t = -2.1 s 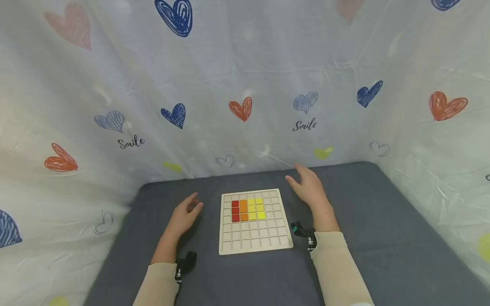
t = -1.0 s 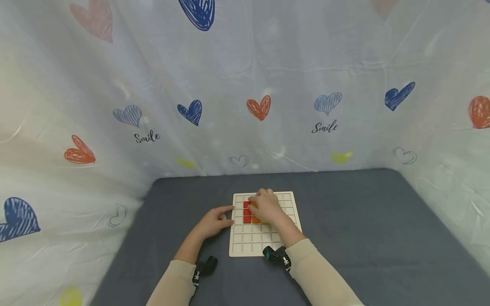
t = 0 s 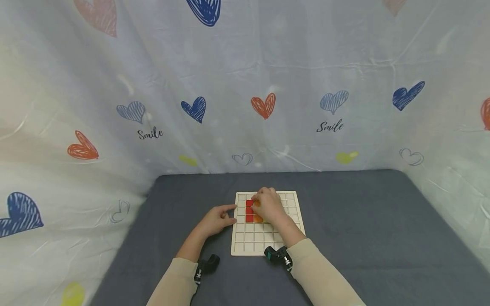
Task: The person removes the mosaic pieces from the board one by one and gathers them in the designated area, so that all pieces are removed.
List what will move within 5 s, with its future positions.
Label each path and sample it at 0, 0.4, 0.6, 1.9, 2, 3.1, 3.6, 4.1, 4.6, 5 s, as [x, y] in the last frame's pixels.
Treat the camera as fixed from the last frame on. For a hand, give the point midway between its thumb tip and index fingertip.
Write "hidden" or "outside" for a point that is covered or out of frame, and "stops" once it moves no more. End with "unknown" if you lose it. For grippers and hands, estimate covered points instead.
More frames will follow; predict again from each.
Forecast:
red square tile: [250, 203] [248, 202] [251, 200] [302, 197] [304, 198] hidden [305, 202] stops
right hand: [249, 203] [248, 201] [251, 200] [304, 196] [305, 198] [286, 188] [261, 197] [257, 202] [257, 201] [258, 196]

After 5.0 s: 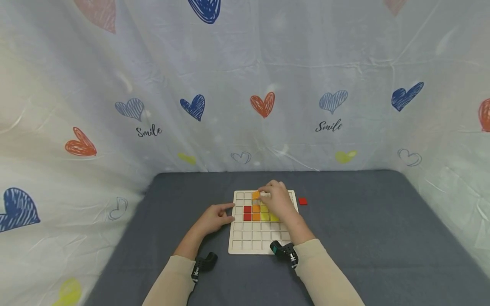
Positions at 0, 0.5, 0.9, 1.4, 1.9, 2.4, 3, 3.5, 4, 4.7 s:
orange square tile: [256, 196] [271, 185] [293, 181] [313, 185] [315, 198] stops
right hand: [256, 195] [273, 185] [295, 181] [314, 184] [318, 198] [316, 200] [298, 188] [273, 195] [264, 204] [263, 198]

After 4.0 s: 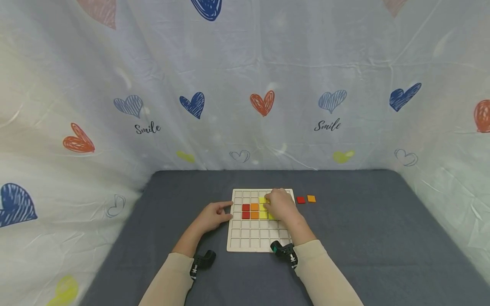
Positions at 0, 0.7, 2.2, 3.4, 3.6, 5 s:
yellow square tile: [263, 200] [262, 196] [318, 185] [321, 198] stops
right hand: [263, 203] [262, 196] [320, 187] [322, 194] [313, 186] [272, 199]

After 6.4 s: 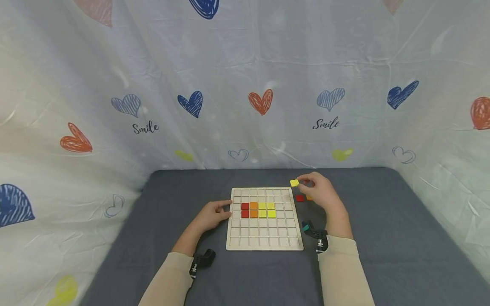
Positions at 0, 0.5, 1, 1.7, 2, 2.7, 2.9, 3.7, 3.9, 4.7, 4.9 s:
yellow square tile: [294, 183] [322, 186] [331, 196] stops
red square tile: [245, 206] [245, 206] [245, 206] [245, 206] [245, 206] [245, 206] [245, 206] [244, 207] [244, 206] [252, 201] [259, 195]
right hand: [297, 183] [325, 186] [335, 197] [334, 191] [314, 183] [255, 197] [248, 203] [245, 207] [245, 206] [253, 203] [260, 197]

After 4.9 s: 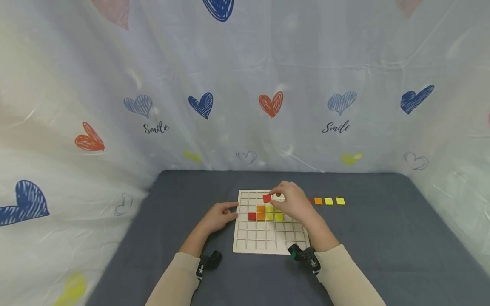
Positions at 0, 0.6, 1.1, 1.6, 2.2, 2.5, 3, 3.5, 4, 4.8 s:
red square tile: [267, 198] [297, 190] [310, 204] [309, 212] stops
orange square tile: [261, 209] [261, 209] [261, 209] [261, 209] [261, 209] [261, 209] [261, 209] [260, 208] [261, 203] [293, 183]
right hand: [268, 200] [299, 191] [311, 205] [312, 213] [301, 189] [282, 190] [262, 206] [261, 210] [262, 204] [295, 185]

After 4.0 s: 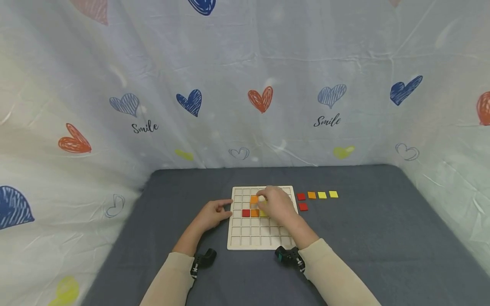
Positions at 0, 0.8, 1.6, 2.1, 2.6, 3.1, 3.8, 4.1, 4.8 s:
orange square tile: [254, 200] [285, 178] [315, 201] [314, 207] stops
right hand: [255, 200] [287, 180] [316, 201] [317, 208] [313, 189] [292, 185] [263, 203] stops

